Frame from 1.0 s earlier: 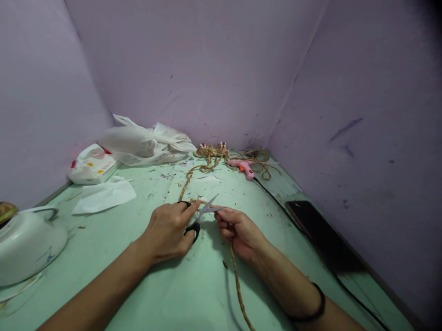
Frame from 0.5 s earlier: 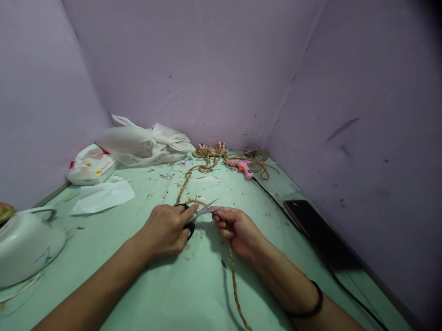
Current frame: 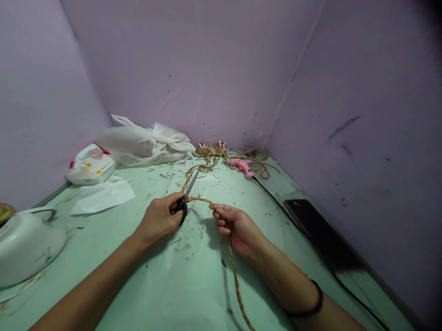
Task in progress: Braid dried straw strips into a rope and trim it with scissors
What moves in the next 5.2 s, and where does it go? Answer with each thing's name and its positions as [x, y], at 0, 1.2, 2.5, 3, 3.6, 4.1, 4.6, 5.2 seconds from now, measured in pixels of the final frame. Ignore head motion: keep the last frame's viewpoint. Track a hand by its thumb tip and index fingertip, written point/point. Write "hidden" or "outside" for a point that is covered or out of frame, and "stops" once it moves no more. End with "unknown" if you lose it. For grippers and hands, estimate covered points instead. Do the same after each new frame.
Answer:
black-handled scissors: [186, 196] [183, 193] [170, 186] [194, 209] [195, 211] [191, 204] [195, 208] [197, 211]
braided straw rope: [227, 234] [207, 234] [206, 230] [227, 229] [227, 230] [228, 228] [230, 232] [230, 233]
left hand: [188, 211]/[189, 202] [197, 202]/[185, 193] [184, 196]/[178, 184] [183, 224]/[194, 205] [184, 224]/[197, 204] [183, 219]/[193, 206] [186, 224]/[194, 208] [184, 225]/[196, 205]
right hand: [216, 213]/[211, 209] [197, 233]/[196, 234] [201, 225]/[198, 226] [215, 207]/[215, 203] [214, 210]/[213, 203] [218, 210]/[218, 205] [220, 205]/[214, 203] [216, 209]/[211, 202]

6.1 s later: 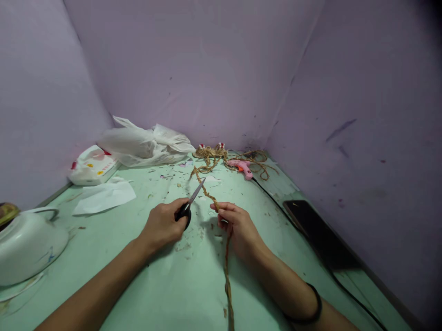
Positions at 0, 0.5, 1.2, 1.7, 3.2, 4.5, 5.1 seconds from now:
black-handled scissors: [189, 202] [193, 205] [197, 214] [194, 213] [184, 177] [196, 212] [196, 214]
braided straw rope: [230, 230] [230, 230] [231, 233] [232, 232] [209, 225] [229, 231] [232, 233]
left hand: [182, 216]/[190, 205] [185, 221]/[193, 205] [185, 227]/[196, 205] [181, 225]/[196, 205] [196, 188]/[190, 176] [185, 225]/[198, 203] [179, 226]/[198, 212]
right hand: [218, 212]/[212, 206] [223, 208]/[215, 209] [219, 207]/[213, 202] [219, 207]/[214, 200] [204, 215]/[201, 214] [211, 215]/[208, 211] [213, 216]/[210, 213]

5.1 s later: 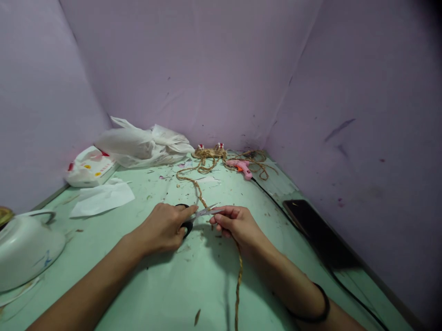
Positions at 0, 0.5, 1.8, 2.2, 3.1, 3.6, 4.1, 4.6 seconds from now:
black-handled scissors: [196, 215] [192, 208] [205, 214] [201, 212] [195, 207] [188, 201] [181, 199] [179, 199]
braided straw rope: [232, 234] [230, 233] [212, 234] [232, 231] [230, 232] [223, 237] [209, 233] [205, 233]
left hand: [179, 228]/[198, 213] [180, 219]/[194, 213] [211, 227]/[206, 206] [191, 226]/[200, 205] [186, 219]/[197, 211] [199, 211]/[195, 202] [194, 207]/[186, 196] [193, 206]/[183, 196]
right hand: [213, 218]/[210, 214] [213, 217]/[213, 212] [210, 216]/[211, 210] [214, 213]/[211, 208] [212, 215]/[210, 210] [207, 228]/[203, 207] [200, 237]/[198, 221] [200, 233]/[196, 229]

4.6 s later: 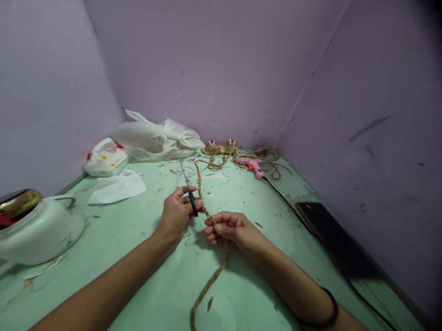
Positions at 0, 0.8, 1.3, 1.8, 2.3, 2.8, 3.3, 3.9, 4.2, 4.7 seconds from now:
black-handled scissors: [190, 192] [207, 205] [206, 207] [206, 208] [196, 192] [197, 192] [201, 195] [205, 203] [204, 201] [195, 192]
braided straw rope: [216, 228] [239, 230] [241, 230] [240, 231] [231, 228] [233, 229] [234, 227] [244, 232] [244, 232] [233, 226]
left hand: [204, 201]/[194, 190] [194, 218]/[208, 197] [192, 218]/[207, 198] [191, 217]/[210, 207] [210, 202]/[202, 194] [212, 203]/[202, 197] [204, 208]/[204, 198] [191, 212]/[204, 195] [189, 210]/[204, 194] [208, 202]/[201, 193]
right hand: [212, 227]/[207, 223] [225, 209]/[223, 205] [223, 212]/[220, 205] [223, 210]/[221, 208] [222, 211]/[219, 213] [221, 210]/[216, 211] [223, 209]/[217, 209] [226, 207]/[224, 201] [225, 206]/[224, 200] [222, 207]/[217, 204]

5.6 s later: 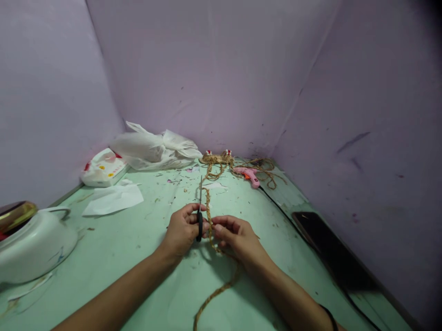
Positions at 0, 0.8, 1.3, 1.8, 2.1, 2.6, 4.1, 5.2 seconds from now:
black-handled scissors: [200, 211] [207, 218] [203, 218] [198, 203] [199, 205] [197, 205] [206, 214] [202, 215]
braided straw rope: [213, 239] [236, 239] [235, 235] [230, 236] [231, 238] [240, 243] stops
left hand: [215, 225]/[205, 211] [194, 231]/[205, 213] [189, 230]/[203, 214] [200, 219]/[200, 210] [199, 221]/[200, 211] [196, 221]/[199, 211] [198, 228]/[204, 211] [190, 224]/[202, 207]
right hand: [211, 228]/[210, 225] [228, 215]/[227, 210] [232, 216]/[227, 209] [224, 218]/[223, 213] [226, 220]/[225, 214] [224, 218]/[218, 215] [228, 211]/[226, 209] [225, 219]/[221, 211]

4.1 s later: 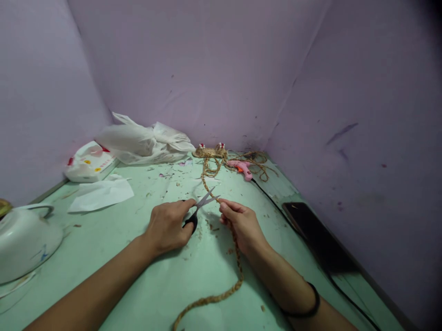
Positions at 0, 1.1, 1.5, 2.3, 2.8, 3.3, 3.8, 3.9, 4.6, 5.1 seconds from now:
black-handled scissors: [198, 207] [194, 209] [188, 199] [193, 205] [187, 198] [192, 200] [196, 210] stops
braided straw rope: [234, 234] [231, 234] [232, 233] [232, 232] [230, 231] [222, 234] [228, 237] stops
left hand: [189, 221]/[196, 204] [182, 218]/[194, 200] [181, 211]/[191, 195] [180, 216]/[193, 197] [178, 209]/[189, 194] [182, 214]/[192, 197] [183, 222]/[196, 203] [184, 223]/[197, 203] [180, 224]/[198, 204] [185, 227]/[198, 206]
right hand: [219, 204]/[218, 201] [216, 211]/[213, 204] [219, 211]/[216, 200] [219, 211]/[215, 198] [221, 206]/[217, 199] [217, 213]/[212, 202] [212, 214]/[214, 207] [211, 215]/[212, 210] [211, 217]/[209, 212] [211, 217]/[210, 209]

